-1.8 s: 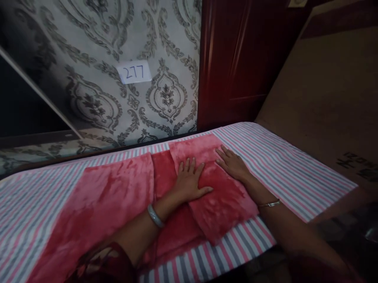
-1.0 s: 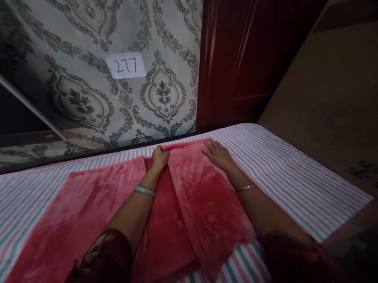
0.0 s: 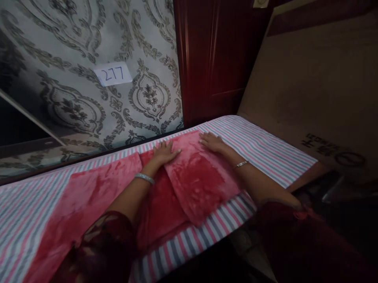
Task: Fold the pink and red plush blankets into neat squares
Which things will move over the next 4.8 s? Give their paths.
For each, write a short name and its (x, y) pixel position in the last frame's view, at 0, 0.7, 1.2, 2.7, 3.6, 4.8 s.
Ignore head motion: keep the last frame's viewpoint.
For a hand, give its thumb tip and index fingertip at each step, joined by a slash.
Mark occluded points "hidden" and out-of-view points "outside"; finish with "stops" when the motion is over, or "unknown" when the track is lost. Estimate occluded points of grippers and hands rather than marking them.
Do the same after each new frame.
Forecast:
left hand: (180, 151)/(172, 142) (204, 199)/(201, 176) (203, 235)/(203, 208) (151, 250)/(144, 229) (142, 241)/(148, 227) (149, 188)/(153, 183)
right hand: (199, 140)/(199, 135) (218, 165)/(217, 154) (201, 195)/(194, 182) (134, 182)/(142, 167) (140, 168)/(136, 155) (169, 176)/(167, 165)

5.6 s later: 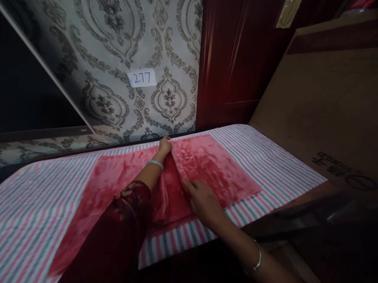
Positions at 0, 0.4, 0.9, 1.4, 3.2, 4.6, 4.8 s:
pink and red plush blanket: (168, 185) (168, 186) (168, 186) (168, 186) (116, 200) (127, 199) (135, 192)
left hand: (172, 146)/(171, 141) (190, 148)/(187, 137) (195, 153)/(190, 144) (208, 197)/(204, 174) unknown
right hand: (193, 197)/(181, 183) (204, 171)/(205, 156) (205, 174)/(207, 159) (205, 175)/(207, 160) (69, 194)/(87, 163) (150, 191)/(155, 177) (156, 170)/(155, 159)

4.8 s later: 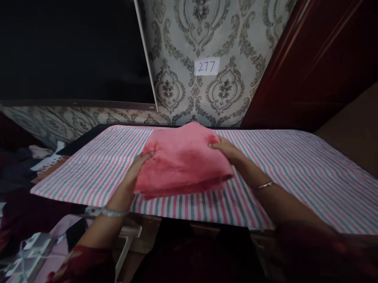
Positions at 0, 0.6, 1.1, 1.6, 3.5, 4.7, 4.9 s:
pink and red plush blanket: (184, 160) (208, 165) (207, 167) (218, 163) (189, 159) (198, 159) (203, 158)
left hand: (159, 153)/(157, 153) (181, 167)/(180, 165) (168, 146)/(168, 144) (172, 161)/(168, 151) unknown
right hand: (208, 146)/(206, 139) (222, 201)/(215, 186) (224, 212)/(212, 191) (277, 192)/(278, 170) (243, 175)/(241, 164) (226, 139)/(223, 139) (226, 140)/(225, 141)

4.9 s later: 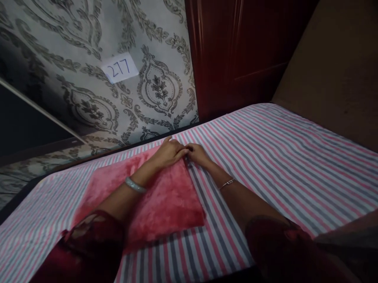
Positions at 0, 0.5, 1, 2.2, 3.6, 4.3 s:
pink and red plush blanket: (148, 197) (144, 200) (143, 201) stops
left hand: (185, 151)/(184, 156) (175, 148)/(176, 147) (173, 148)/(171, 153) (168, 150)/(172, 150) (166, 151)/(168, 152) (170, 148)/(168, 150)
right hand: (183, 151)/(182, 153) (183, 149)/(183, 150) (179, 149)/(179, 148) (178, 151)/(176, 151) (170, 162)/(173, 163) (177, 164)/(179, 168)

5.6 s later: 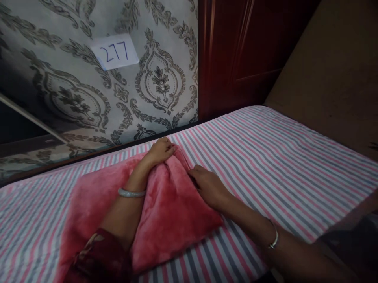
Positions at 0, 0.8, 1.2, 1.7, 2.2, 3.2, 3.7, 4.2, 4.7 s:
left hand: (176, 148)/(173, 153) (176, 140)/(169, 150) (166, 149)/(173, 147) (171, 144)/(174, 144) (165, 147)/(167, 147) (168, 153)/(168, 151) (171, 154)/(169, 150) (171, 152)/(170, 149) (172, 148)/(169, 150)
right hand: (190, 183)/(187, 181) (191, 180)/(195, 184) (178, 162)/(177, 158) (175, 154)/(177, 155) (177, 156)/(177, 158) (170, 154)/(173, 157) (175, 152)/(178, 155) (177, 150)/(179, 154) (175, 150)/(181, 153)

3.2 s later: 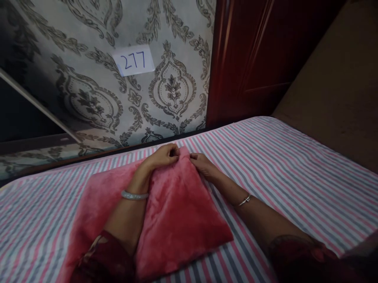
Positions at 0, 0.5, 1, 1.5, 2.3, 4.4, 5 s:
pink and red plush blanket: (152, 214) (152, 212) (152, 212) (151, 212) (150, 209) (145, 220) (156, 209)
left hand: (176, 158)/(177, 156) (179, 159)/(178, 156) (180, 157)/(178, 154) (180, 153)/(177, 155) (179, 152)/(178, 153) (85, 209)/(82, 211) (94, 193)/(91, 192)
right hand: (179, 160)/(182, 162) (184, 158)/(186, 160) (185, 156)/(187, 160) (184, 156)/(189, 159) (190, 181)/(191, 177) (191, 184)/(189, 165) (195, 167)/(194, 155)

